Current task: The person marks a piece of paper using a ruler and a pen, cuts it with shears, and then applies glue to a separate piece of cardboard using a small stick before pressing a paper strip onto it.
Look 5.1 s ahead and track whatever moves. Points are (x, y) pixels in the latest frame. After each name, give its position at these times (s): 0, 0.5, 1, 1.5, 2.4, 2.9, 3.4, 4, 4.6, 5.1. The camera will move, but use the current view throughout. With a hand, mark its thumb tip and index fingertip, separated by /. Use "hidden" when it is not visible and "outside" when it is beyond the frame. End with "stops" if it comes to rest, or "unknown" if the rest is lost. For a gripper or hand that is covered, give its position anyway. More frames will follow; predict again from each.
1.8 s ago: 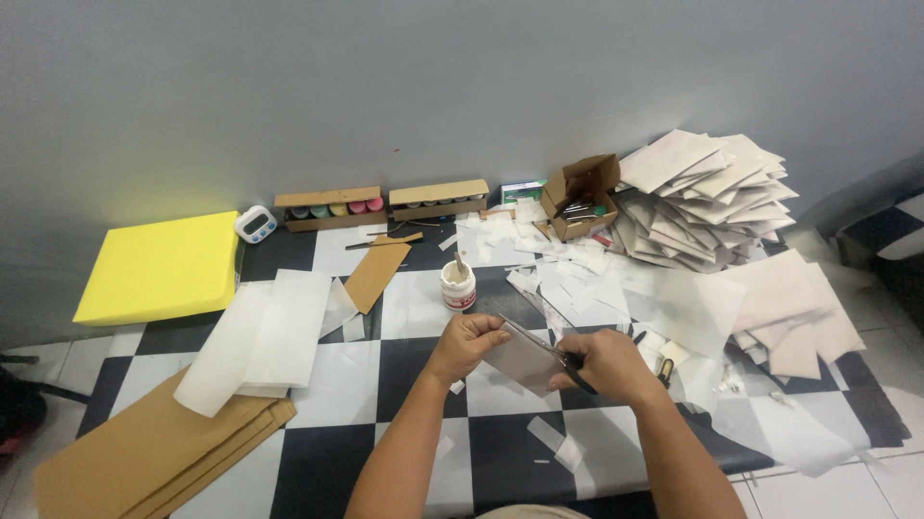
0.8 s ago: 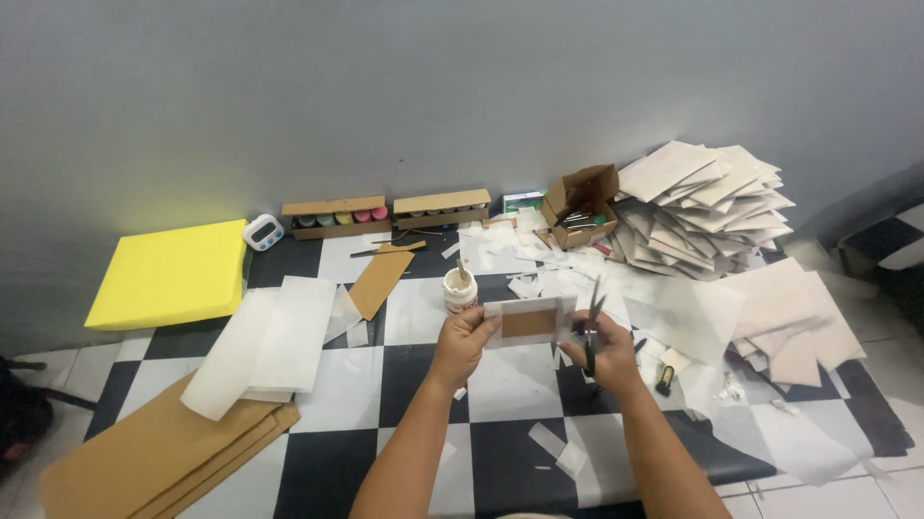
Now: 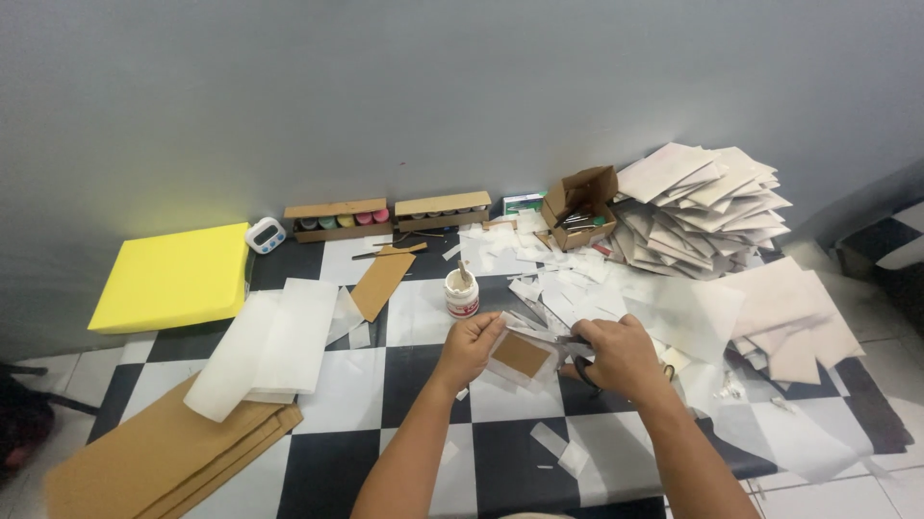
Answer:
black-handled scissors: (567, 347) (566, 344) (565, 344) (560, 344) (597, 314) (594, 324) (573, 348) (554, 339) (564, 301) (564, 301)
white paper-wrapped card: (521, 353) (526, 352) (527, 354) (524, 352) (523, 332) (530, 319) (541, 342) (500, 336) (521, 323) (517, 294)
left hand: (502, 320)/(516, 315) (514, 325)/(525, 316) (512, 328)/(526, 319) (512, 327)/(526, 325) (482, 315)/(496, 305) (477, 305)/(482, 317) (539, 331)/(536, 329) (470, 306)/(473, 302) (481, 306)/(489, 302) (494, 318)/(489, 306)
right hand: (566, 365)/(577, 338) (562, 365)/(573, 338) (558, 364)/(572, 339) (556, 363)/(569, 339) (566, 344)/(574, 313) (567, 328)/(579, 320) (551, 340)/(555, 335) (577, 338)/(573, 319) (544, 320)/(542, 318) (589, 320)/(579, 320)

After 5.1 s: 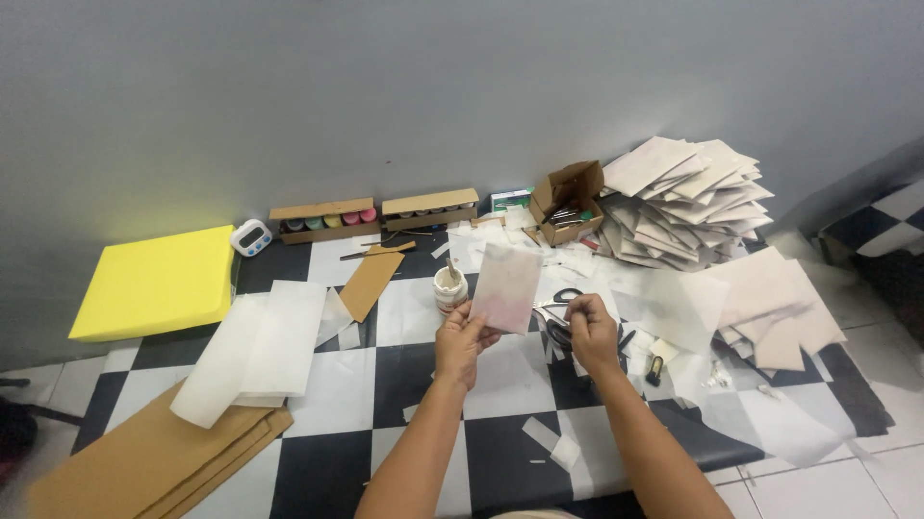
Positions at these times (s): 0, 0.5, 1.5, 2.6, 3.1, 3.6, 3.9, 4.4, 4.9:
black-handled scissors: (556, 310) (556, 310) (556, 310) (556, 310) (556, 310) (556, 310) (556, 310) (559, 273) (584, 277)
white paper-wrapped card: (507, 288) (516, 292) (730, 276) (746, 291) stops
small brown cardboard rectangle: (370, 284) (370, 284) (374, 274) (388, 296) (386, 307) (497, 327) stops
translucent white paper sheet: (671, 306) (671, 306) (671, 306) (511, 335) (469, 321) (519, 351) (537, 327) (502, 349) (502, 349)
left hand: (485, 314)/(480, 302) (500, 321)/(493, 310) (386, 294)/(357, 278) (403, 317)/(362, 296) (405, 327)/(362, 306) (478, 359)/(483, 322) (478, 358)/(484, 327) (482, 346)/(489, 328) (465, 324)/(470, 306)
right hand: (579, 313)/(569, 313) (520, 327)/(521, 310) (674, 314)/(720, 295) (516, 351)/(522, 300) (516, 330)/(536, 291) (554, 327)/(549, 314) (561, 317)/(557, 307) (559, 315)/(542, 296) (575, 300)/(575, 282)

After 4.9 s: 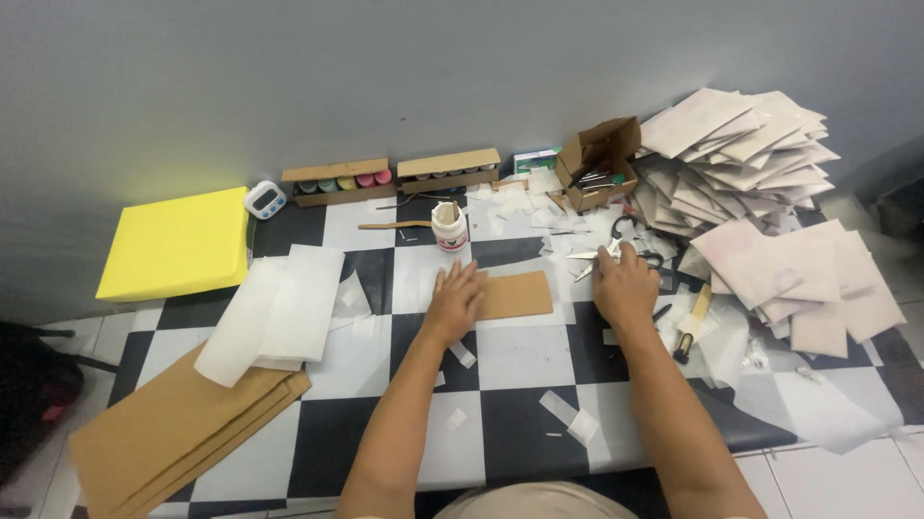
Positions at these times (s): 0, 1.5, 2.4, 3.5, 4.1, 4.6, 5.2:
translucent white paper sheet: (517, 320) (519, 274) stops
left hand: (483, 293)/(488, 274) (475, 308)/(473, 290) (418, 290)/(413, 271) (479, 311)/(461, 284) (525, 324)/(517, 303) (517, 314)/(519, 302) (514, 312)/(511, 307)
right hand: (601, 270)/(602, 251) (585, 281)/(584, 274) (603, 276)/(601, 274) (546, 305)/(544, 297) (546, 305)/(544, 297) (535, 300)/(525, 281) (537, 309)/(531, 294)

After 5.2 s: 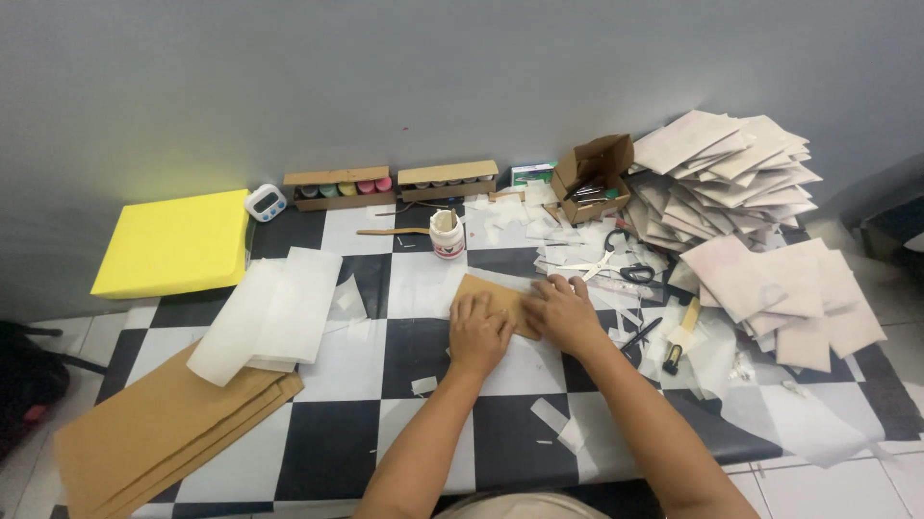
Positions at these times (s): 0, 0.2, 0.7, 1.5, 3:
small brown cardboard rectangle: (500, 304) (496, 304) (501, 307) (490, 321) (494, 324)
translucent white paper sheet: (507, 283) (504, 283) (507, 285) (504, 327) (508, 331)
left hand: (508, 320)/(504, 315) (508, 324)/(497, 309) (507, 331)/(460, 295) (477, 348)/(463, 277) (476, 347)/(467, 284)
right hand: (529, 318)/(524, 303) (528, 322)/(524, 305) (522, 330)/(525, 306) (495, 364)/(488, 317) (531, 326)/(516, 304)

